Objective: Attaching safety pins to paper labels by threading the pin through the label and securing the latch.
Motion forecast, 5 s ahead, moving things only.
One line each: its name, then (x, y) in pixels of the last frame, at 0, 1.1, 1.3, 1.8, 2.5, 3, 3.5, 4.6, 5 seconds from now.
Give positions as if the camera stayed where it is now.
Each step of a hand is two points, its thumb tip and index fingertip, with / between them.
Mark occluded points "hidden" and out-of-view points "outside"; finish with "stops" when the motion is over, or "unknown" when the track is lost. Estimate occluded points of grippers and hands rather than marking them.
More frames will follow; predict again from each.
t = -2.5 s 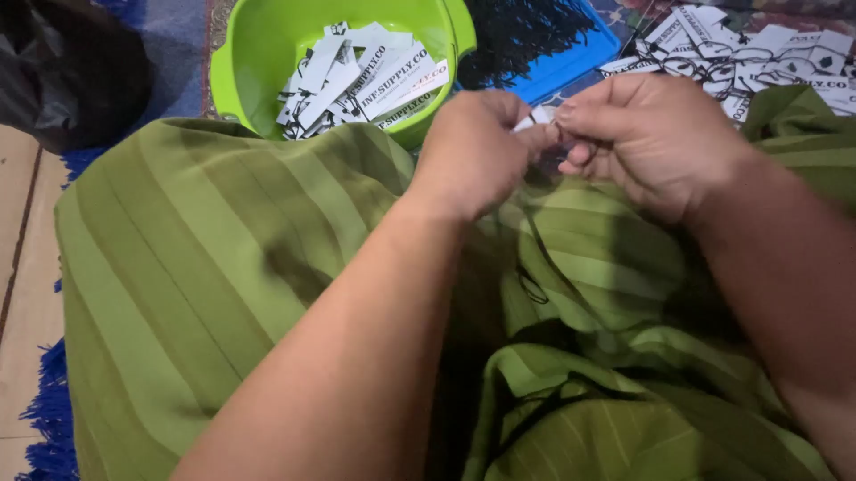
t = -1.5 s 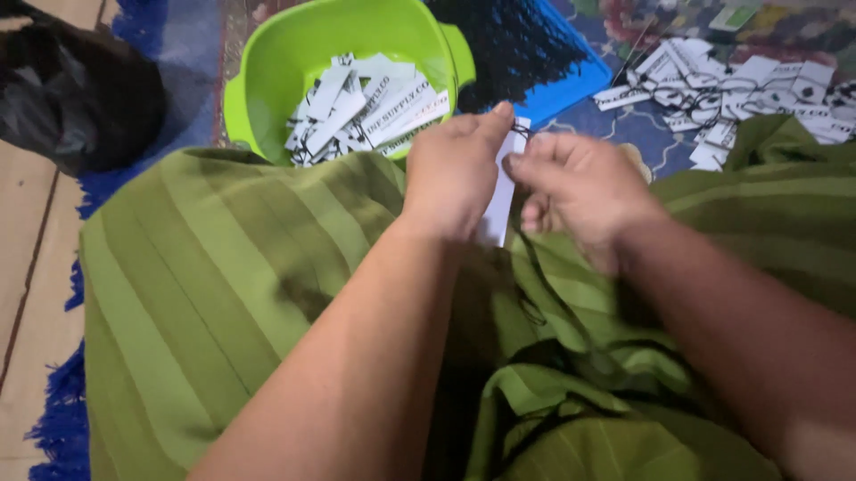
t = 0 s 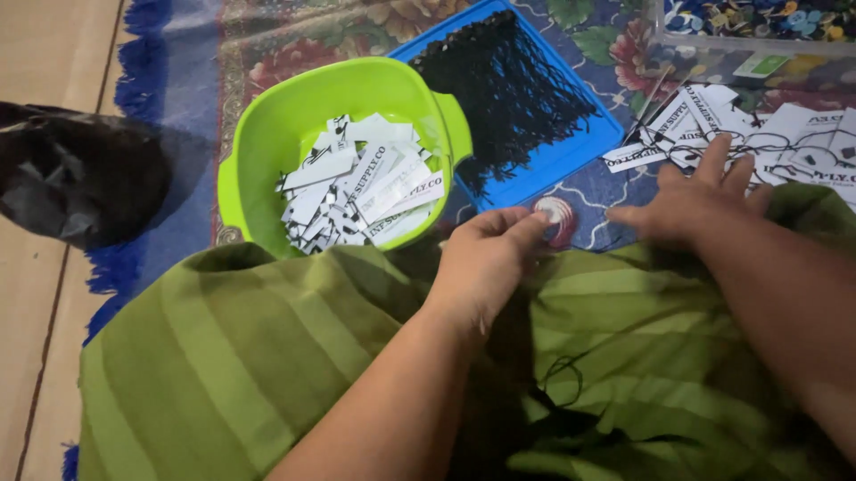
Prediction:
bunch of white paper labels: hidden (533, 239) (532, 259) (532, 258) (623, 210) (537, 261) (567, 301) stops
white paper label with black string: hidden hidden hidden hidden hidden hidden (520, 248) (540, 263) (545, 259)
left hand: (537, 223)/(540, 224) (561, 257)/(514, 214) (531, 255)/(520, 236) (503, 237)/(511, 249) (532, 248)/(498, 216) (528, 284)/(536, 273) (522, 255)/(513, 227) (557, 258)/(545, 236) (554, 267)/(568, 274)
right hand: (615, 213)/(671, 172) (565, 281)/(567, 268) (553, 298)/(554, 275) (563, 275)/(572, 237) (622, 205)/(616, 211) (565, 280)/(554, 245) (586, 256)/(594, 199) (565, 272)/(549, 253) (554, 275)/(565, 282)

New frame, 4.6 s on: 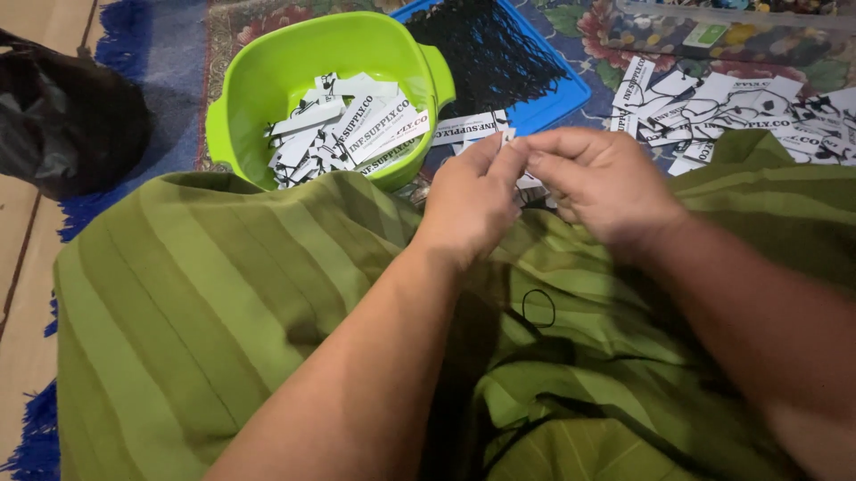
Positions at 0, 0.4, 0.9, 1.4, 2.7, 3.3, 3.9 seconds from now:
white paper label with black string: (510, 158) (514, 159) (504, 187) (513, 173) (507, 193) (509, 194) (517, 171)
left hand: (523, 139)/(515, 146) (521, 159)/(534, 178) (502, 150)/(514, 156) (508, 148)/(513, 161) (511, 152)/(517, 165) (518, 149)/(519, 169) (531, 139)/(537, 174)
right hand: (530, 160)/(517, 148) (522, 174)/(531, 180) (526, 158)/(528, 163) (530, 153)/(526, 150) (525, 162)/(525, 160) (524, 163)/(518, 158) (518, 169)/(516, 169)

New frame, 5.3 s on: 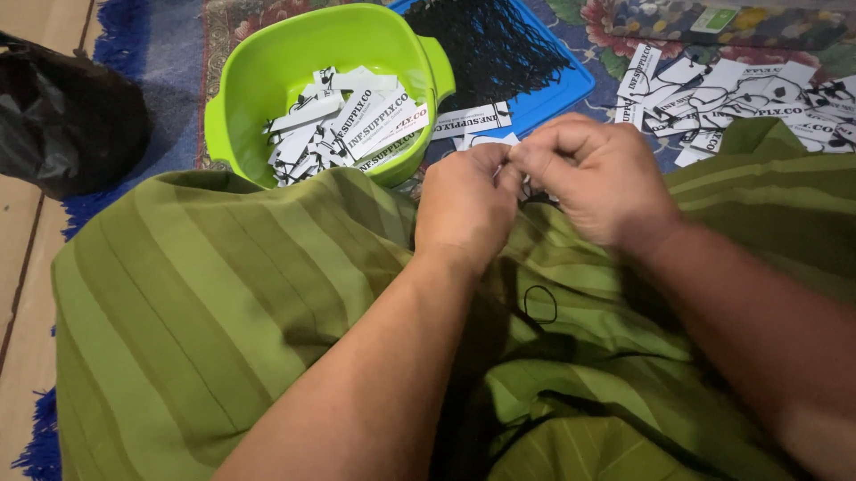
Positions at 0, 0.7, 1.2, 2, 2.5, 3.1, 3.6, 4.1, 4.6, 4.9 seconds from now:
white paper label with black string: (515, 167) (514, 159) (530, 145) (305, 116) stops
white paper label with black string: hidden hidden hidden hidden hidden (531, 183) (523, 181) (506, 168) (495, 197) (476, 178)
left hand: (512, 159)/(512, 161) (499, 161)/(500, 156) (522, 162)/(528, 152) (487, 158)/(482, 160) (523, 239)/(502, 249) (516, 234)/(510, 230) (520, 222)/(512, 203) (504, 168)/(495, 159) (496, 154)/(503, 148) (450, 126)/(456, 121)
right hand: (516, 158)/(519, 172) (531, 163)/(522, 164) (540, 138)/(541, 141) (522, 240)/(500, 221) (536, 238)/(516, 206) (530, 203)/(540, 169) (557, 187)/(547, 185) (524, 153)/(519, 133) (500, 161)/(495, 117) (528, 156)/(522, 139)

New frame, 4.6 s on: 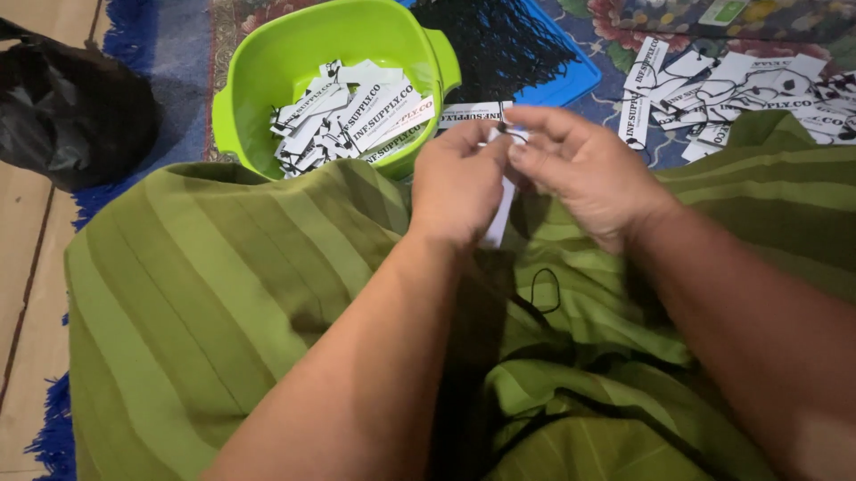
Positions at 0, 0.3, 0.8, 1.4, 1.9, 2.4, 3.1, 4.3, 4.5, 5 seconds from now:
white paper label with black string: (502, 187) (483, 169) (481, 157) (501, 140) (538, 162) (545, 154) (550, 172) (557, 171) (551, 167) (528, 172)
left hand: (504, 143)/(511, 138) (458, 115)/(464, 110) (446, 114)/(455, 105) (460, 105)/(471, 95) (520, 151)/(513, 150) (509, 137)/(520, 131) (515, 142)/(520, 157) (511, 117)/(522, 138) (506, 115)/(522, 130) (489, 119)/(503, 133)
right hand: (508, 150)/(504, 106) (536, 146)/(530, 129) (610, 135)/(601, 122) (515, 167)/(506, 165) (544, 130)/(544, 127) (554, 126)/(549, 113) (542, 129)/(528, 140) (552, 122)/(513, 140) (549, 137)/(514, 126) (543, 133)/(542, 139)

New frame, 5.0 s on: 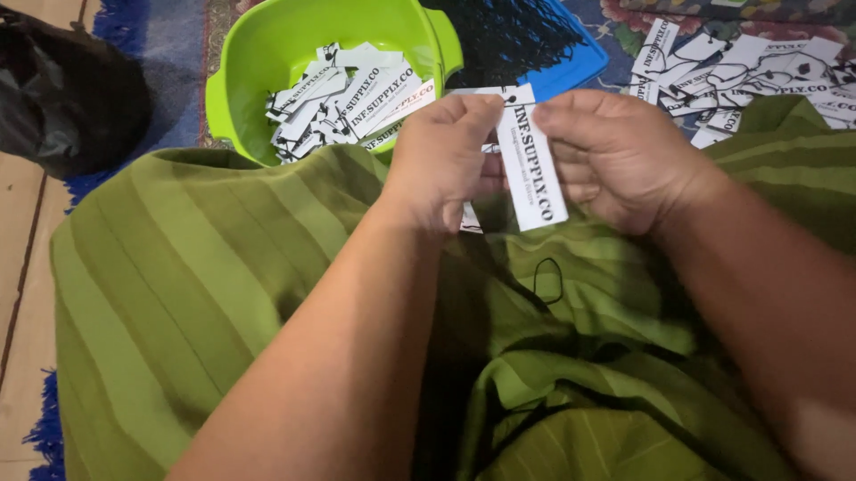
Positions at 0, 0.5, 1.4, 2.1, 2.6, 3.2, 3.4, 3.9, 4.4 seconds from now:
white paper label with black string: (530, 158) (500, 146) (505, 133) (488, 159) (506, 175) (367, 100) (362, 111) (351, 138) (351, 138)
white paper label with black string: (469, 216) (469, 216) (469, 216) (469, 216) (469, 216) (469, 216) (469, 216) (478, 178) (487, 137)
left hand: (488, 102)/(503, 117) (492, 122)/(499, 102) (502, 134)/(491, 122) (531, 182)/(515, 181) (511, 117)/(506, 152) (290, 84)/(318, 70) (298, 76)/(285, 106) (516, 193)/(492, 211) (469, 143)/(470, 96)
right hand: (545, 116)/(543, 123) (548, 120)/(542, 120) (532, 127)/(529, 136) (529, 150)/(529, 153) (539, 123)/(542, 129) (524, 201)/(519, 179) (515, 220)/(502, 186) (523, 205)/(512, 201) (520, 164)/(505, 125)

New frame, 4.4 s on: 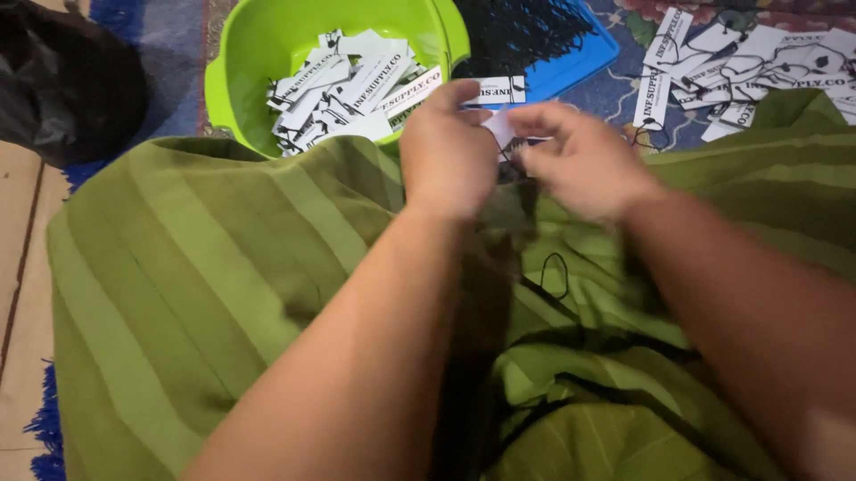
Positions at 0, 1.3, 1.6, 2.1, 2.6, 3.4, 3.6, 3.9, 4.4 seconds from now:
white paper label with black string: (496, 131) (506, 129) (493, 140) (519, 142) (505, 120) (529, 128) (497, 139) (508, 127) (513, 144)
left hand: (474, 138)/(475, 91) (488, 116)/(488, 100) (474, 122)/(482, 107) (503, 131)/(500, 143) (477, 120)/(484, 109) (516, 115)/(526, 105) (479, 107)/(484, 111) (480, 127)/(490, 118) (547, 171)/(518, 139)
right hand: (525, 161)/(510, 121) (562, 102)/(558, 101) (583, 84)/(576, 88) (538, 141)/(528, 134) (544, 129)/(545, 134) (573, 112)/(567, 111) (538, 134)/(536, 140) (529, 154)/(524, 149) (541, 134)/(538, 131)

